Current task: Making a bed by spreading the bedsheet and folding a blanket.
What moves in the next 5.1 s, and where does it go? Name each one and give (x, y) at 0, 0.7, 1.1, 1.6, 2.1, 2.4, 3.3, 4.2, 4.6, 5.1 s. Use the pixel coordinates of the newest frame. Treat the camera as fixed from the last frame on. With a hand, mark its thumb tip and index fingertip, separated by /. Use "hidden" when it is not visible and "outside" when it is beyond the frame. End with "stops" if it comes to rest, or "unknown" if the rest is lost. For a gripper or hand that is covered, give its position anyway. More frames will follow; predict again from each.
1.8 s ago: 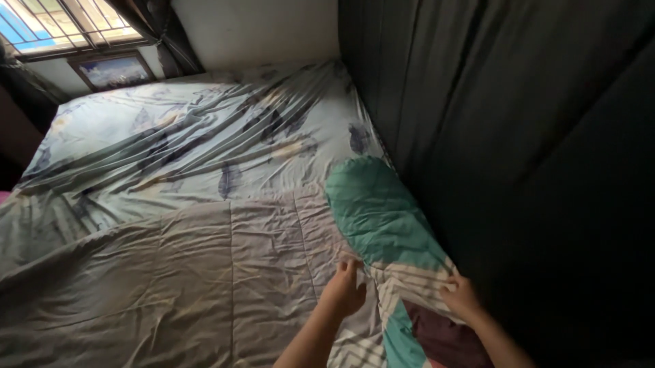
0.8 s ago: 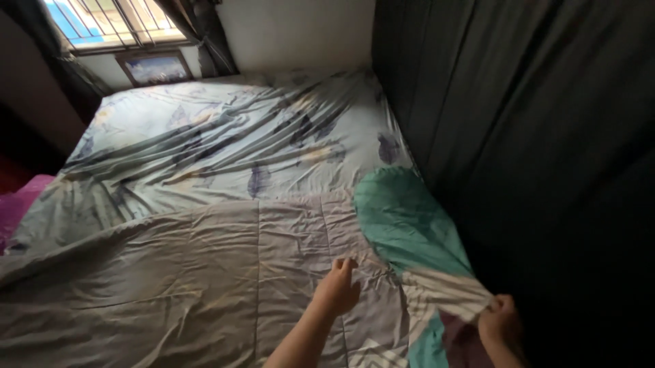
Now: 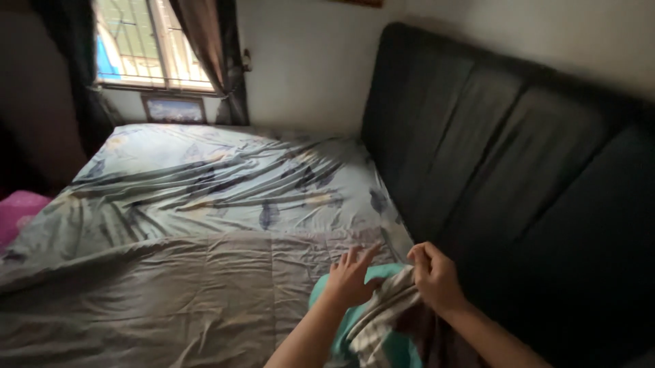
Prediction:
teal patterned pillow: (384, 317) (230, 352) (190, 302) (126, 269) (47, 286) outside outside outside outside outside
left hand: (380, 281)/(377, 244) (214, 274)/(213, 274) (148, 209)/(157, 210) (96, 170)/(96, 178) (13, 173)/(27, 196) outside outside outside outside outside
right hand: (415, 250)/(411, 260) (229, 223)/(237, 224) (212, 179)/(241, 196) (170, 160)/(194, 171) (86, 168)/(128, 184) (21, 178)/(75, 200) outside/(15, 211) outside outside outside

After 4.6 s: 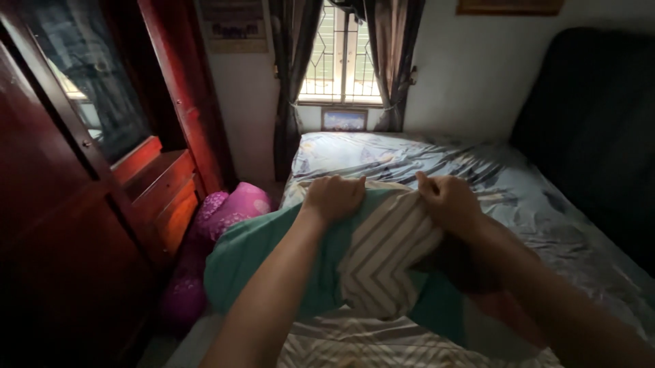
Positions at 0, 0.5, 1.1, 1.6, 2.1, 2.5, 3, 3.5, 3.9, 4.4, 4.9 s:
teal patterned pillow: (387, 258) (365, 255) (358, 256) (346, 259) (342, 250) (337, 243) (317, 237) (296, 223) (294, 211) (283, 196) (273, 191)
left hand: (365, 184)/(350, 196) (327, 176)/(318, 190) (309, 170)/(301, 185) (288, 172)/(284, 185) (273, 167)/(268, 181) (264, 161)/(256, 173) (237, 145)/(232, 157) (203, 132)/(201, 143) (195, 115)/(197, 129) (190, 96)/(190, 106) (197, 95)/(202, 99)
right hand: (418, 175)/(424, 199) (379, 167)/(387, 186) (357, 163)/(366, 186) (334, 169)/(346, 192) (320, 157)/(334, 181) (307, 147)/(322, 171) (272, 141)/(286, 164) (231, 123)/(247, 141) (228, 107)/(245, 128) (213, 85)/(225, 108) (206, 79)/(220, 97)

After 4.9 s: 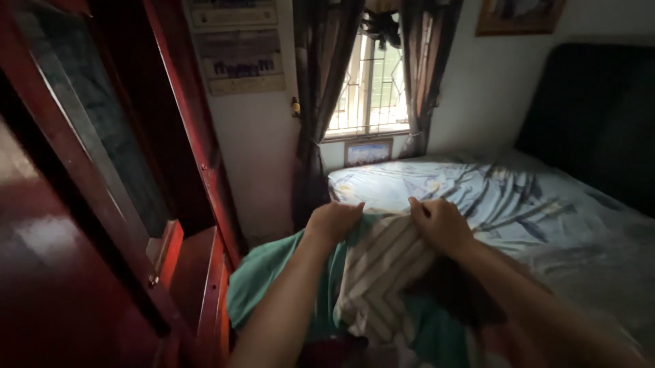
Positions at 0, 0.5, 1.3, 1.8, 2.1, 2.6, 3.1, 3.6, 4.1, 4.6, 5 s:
teal patterned pillow: (387, 281) (338, 228) (257, 314) stops
left hand: (357, 212)/(354, 213) (328, 174)/(316, 180) (300, 162)/(298, 163) (339, 163)/(338, 162) (345, 167)/(344, 163) (371, 180)/(367, 174) (401, 215)/(388, 201) (456, 243)/(437, 231) (518, 207)/(494, 195) (597, 194)/(555, 180) (638, 182)/(587, 171)
right hand: (410, 200)/(421, 218) (359, 171)/(365, 190) (334, 167)/(330, 175) (384, 168)/(383, 168) (405, 162)/(404, 162) (466, 186)/(465, 185) (555, 230)/(553, 222) (647, 254)/(637, 237) outside outside outside

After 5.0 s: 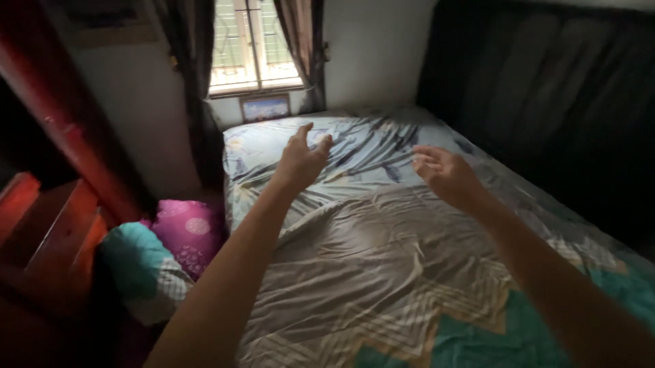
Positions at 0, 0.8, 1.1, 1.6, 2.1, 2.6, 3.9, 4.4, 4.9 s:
left hand: (330, 137)/(309, 125) (360, 137)/(338, 118) (386, 135)/(360, 119) (408, 138)/(378, 124) (417, 145)/(385, 129) (428, 145)/(397, 128) (484, 134)/(450, 121) (487, 125)/(454, 110) (516, 98)/(483, 88)
right hand: (416, 163)/(416, 148) (456, 150)/(458, 135) (467, 139)/(465, 126) (483, 132)/(478, 119) (506, 135)/(498, 119) (511, 138)/(503, 123) (551, 127)/(538, 113) (559, 122)/(548, 109) (564, 102)/(551, 92)

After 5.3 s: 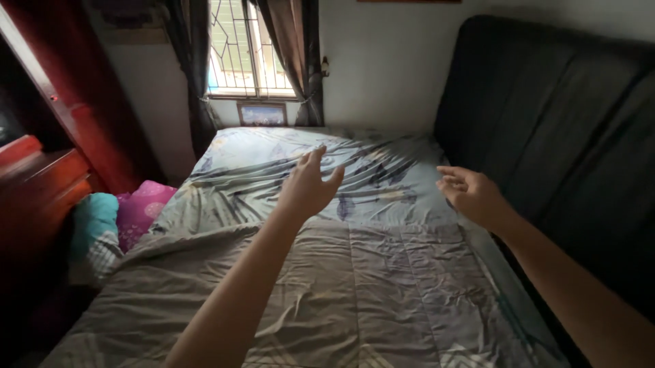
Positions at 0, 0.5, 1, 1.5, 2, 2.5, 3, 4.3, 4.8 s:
left hand: (342, 168)/(320, 147) (344, 179)/(325, 157) (363, 194)/(345, 172) (409, 207)/(391, 186) (454, 223)/(434, 204) (471, 243)/(455, 226) (466, 262)/(452, 245) (444, 239)/(435, 227) (428, 246)/(421, 234)
right hand: (439, 184)/(441, 169) (441, 191)/(443, 177) (459, 216)/(460, 203) (493, 224)/(494, 213) (524, 232)/(522, 223) (517, 253)/(518, 243) (498, 273)/(503, 266) (478, 266)/(483, 259) (457, 268)/(457, 248)

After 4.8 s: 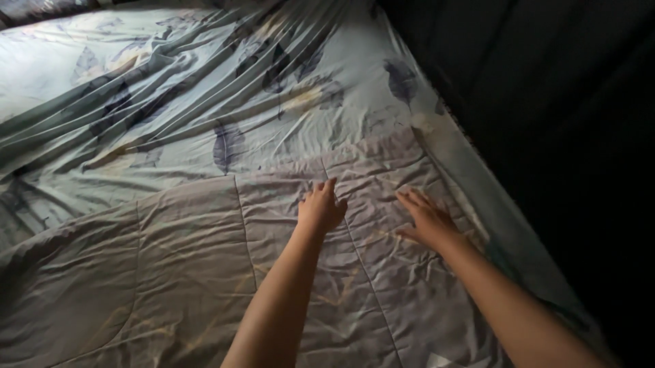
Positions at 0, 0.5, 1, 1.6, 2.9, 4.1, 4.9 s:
grey and teal zigzag blanket: (241, 281) (241, 281) (251, 264) (251, 259) (173, 341) outside outside
left hand: (346, 202)/(333, 179) (342, 208)/(338, 183) (338, 213)/(332, 189) (339, 214)/(333, 197) (346, 259)/(329, 225) outside outside
right hand: (398, 232)/(399, 193) (405, 243)/(402, 224) (412, 233)/(419, 213) (424, 226)/(428, 218) (382, 270)/(385, 247) outside outside

